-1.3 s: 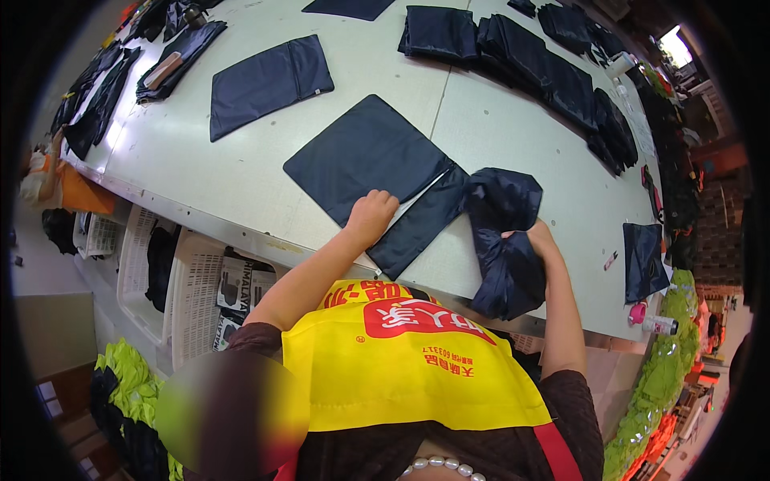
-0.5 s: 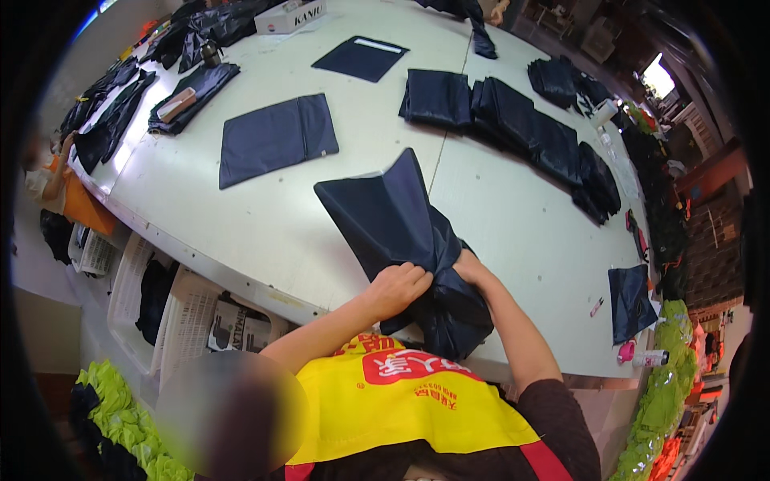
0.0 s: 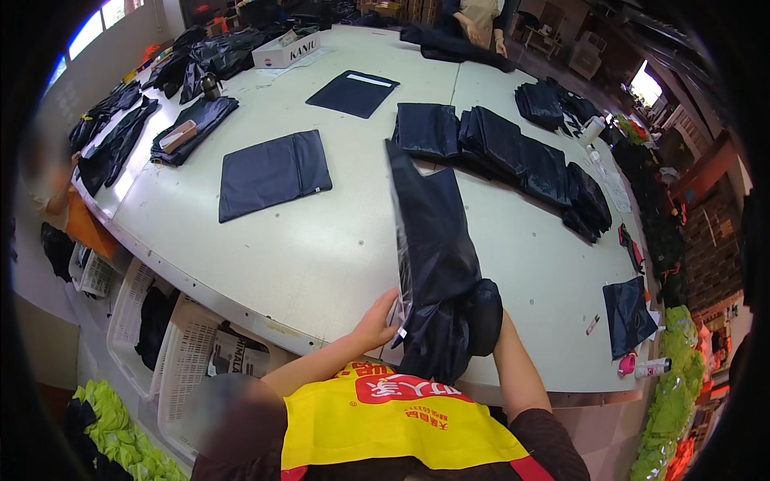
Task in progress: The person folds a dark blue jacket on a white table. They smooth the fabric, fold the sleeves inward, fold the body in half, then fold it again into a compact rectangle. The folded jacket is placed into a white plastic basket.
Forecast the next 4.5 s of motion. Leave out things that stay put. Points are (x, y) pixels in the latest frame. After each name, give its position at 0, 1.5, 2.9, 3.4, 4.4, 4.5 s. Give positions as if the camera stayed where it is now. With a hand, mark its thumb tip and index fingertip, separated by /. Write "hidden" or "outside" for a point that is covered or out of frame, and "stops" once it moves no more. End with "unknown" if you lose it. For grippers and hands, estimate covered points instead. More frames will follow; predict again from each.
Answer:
navy zip pouch with HIMALAYA label: (433, 234) (414, 261) (411, 264) (406, 261) stops
folded navy rain garment: (448, 331) (387, 305) (395, 295) (402, 299) (430, 302) (433, 302)
left hand: (400, 326)/(397, 288) (380, 306)/(388, 308) (400, 338)/(394, 355) (380, 275)/(383, 271) (385, 295)/(389, 289) (387, 299)/(390, 291)
right hand: (459, 280)/(450, 279) (399, 310)/(425, 281) (395, 309)/(384, 297) (389, 327)/(396, 303) (377, 308)/(394, 291) (381, 303)/(393, 293)

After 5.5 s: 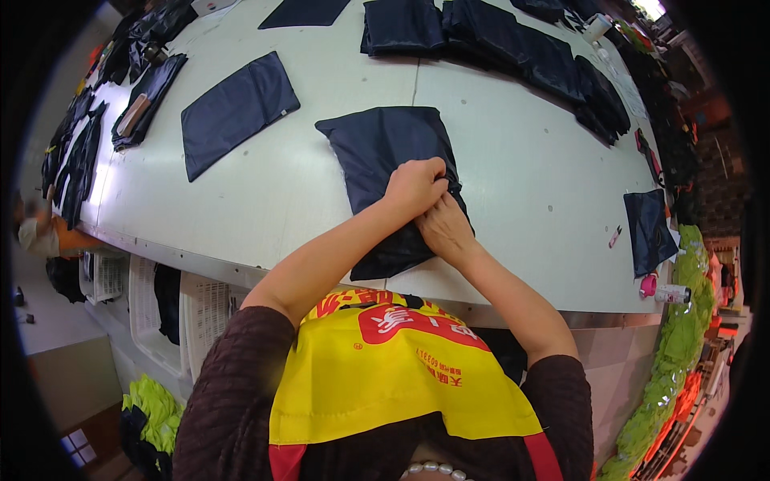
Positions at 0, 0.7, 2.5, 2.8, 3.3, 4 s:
navy zip pouch with HIMALAYA label: (391, 174) (402, 182) (410, 201) (432, 203) (424, 210) (421, 202)
left hand: (443, 180)/(436, 177) (423, 236)/(431, 223) (323, 244)/(314, 235) (368, 256)/(366, 244) (356, 261)/(347, 236) (368, 262)/(365, 257)
right hand: (422, 214)/(415, 200) (406, 196)/(416, 180) (400, 272)/(394, 232) (391, 267)/(373, 233) (418, 248)/(386, 218) (399, 263)/(378, 238)

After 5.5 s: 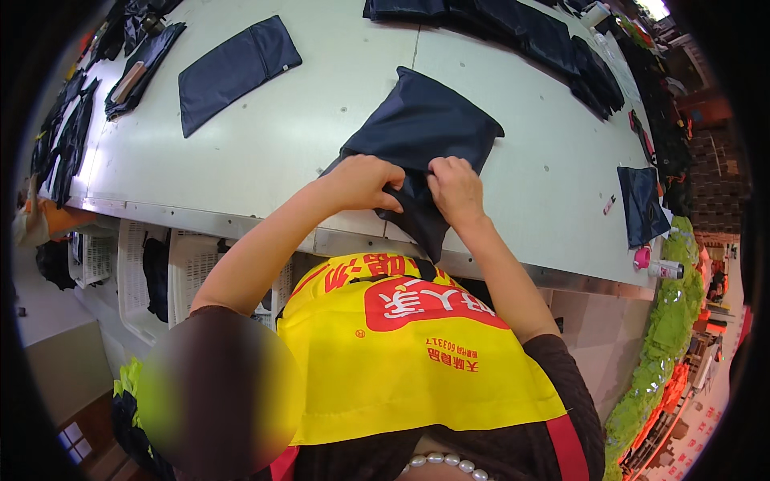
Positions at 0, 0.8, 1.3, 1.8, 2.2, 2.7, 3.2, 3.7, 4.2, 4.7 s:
navy zip pouch with HIMALAYA label: (419, 147) (425, 159) (420, 160) (426, 162) (432, 163) (422, 182) (436, 164) (379, 193) (314, 238) (211, 366)
left hand: (392, 203)/(388, 187) (432, 208)/(433, 202) (440, 213)/(438, 205) (442, 216)/(438, 211) (422, 206)/(421, 178) (387, 186)/(389, 202) (399, 196)/(402, 153) (385, 174)/(361, 143) (275, 272)/(276, 268) (205, 398)/(210, 403)
right hand: (431, 177)/(435, 174) (458, 203)/(461, 186) (476, 215)/(480, 212) (480, 221)/(482, 232) (455, 212)/(465, 224) (380, 267)/(378, 232) (476, 235)/(476, 209) (458, 189)/(468, 182) (377, 225)/(379, 184) (221, 352)/(218, 330)

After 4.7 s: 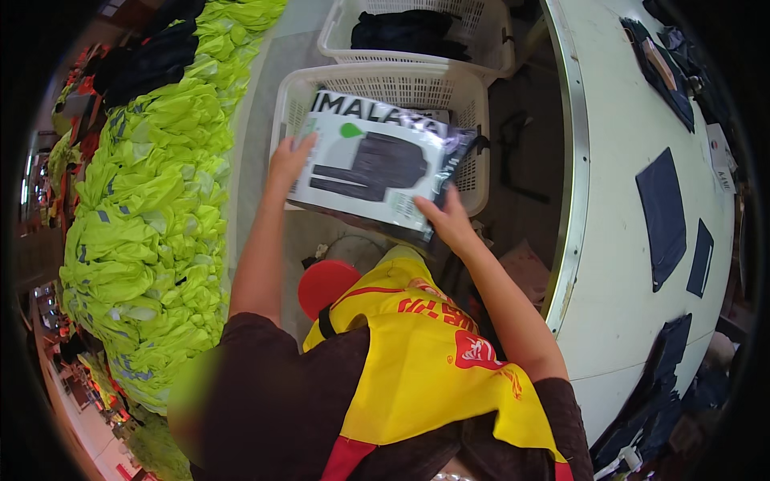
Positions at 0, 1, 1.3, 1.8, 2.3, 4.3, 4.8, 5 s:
green fabric tie strip: hidden hidden (463, 480) (439, 458) hidden (496, 404) hidden hidden
left hand: (312, 140)/(298, 141) (531, 347)/(535, 342) (529, 445)/(533, 446) (508, 450)/(529, 462) (513, 445)/(531, 459) (451, 214)/(446, 205) (472, 283)/(473, 267) (492, 404)/(496, 378)
right hand: (418, 202)/(436, 186) (421, 390)/(418, 390) (383, 379)/(377, 377) (404, 387)/(396, 386) (416, 428)/(415, 426) unknown

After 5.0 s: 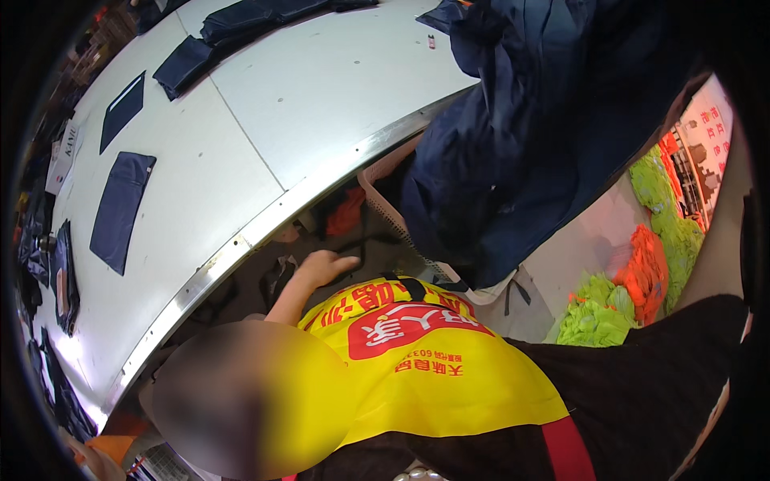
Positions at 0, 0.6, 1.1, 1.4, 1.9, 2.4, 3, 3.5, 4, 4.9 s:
navy hooded rain jacket: hidden (585, 194) (487, 183) (442, 131) (399, 122) (416, 195) (239, 93) (261, 164) (286, 170) (261, 166)
left hand: (357, 261)/(338, 267) (436, 131)/(467, 143) (533, 76)/(543, 35) (499, 65)/(522, 20) (308, 222)/(310, 189) (298, 303)/(296, 285) unknown

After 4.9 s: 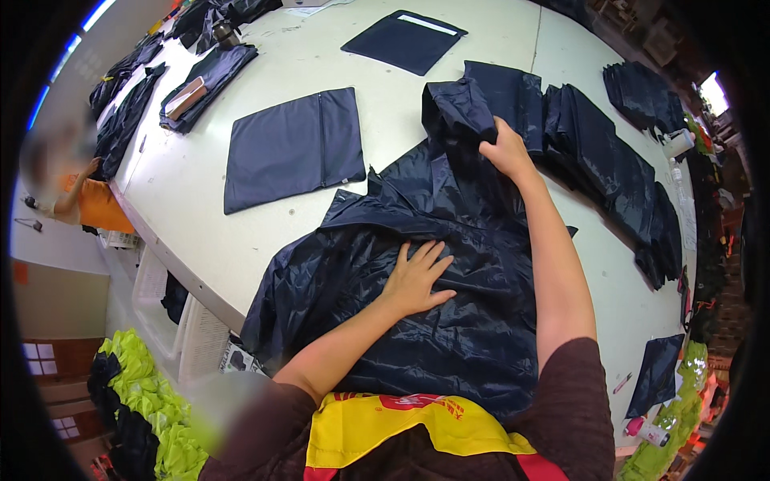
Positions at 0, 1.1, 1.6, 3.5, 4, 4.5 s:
navy hooded rain jacket: (427, 283) (409, 362) (417, 363) (442, 355) (447, 361) (450, 356)
left hand: (452, 293)/(451, 258) (328, 399)/(325, 390) (359, 328)/(350, 326) (410, 340)/(416, 330) (352, 336)/(361, 325) (355, 328)/(360, 323)
right hand: (486, 146)/(496, 117) (502, 344)/(500, 327) (490, 397)/(495, 379) unknown

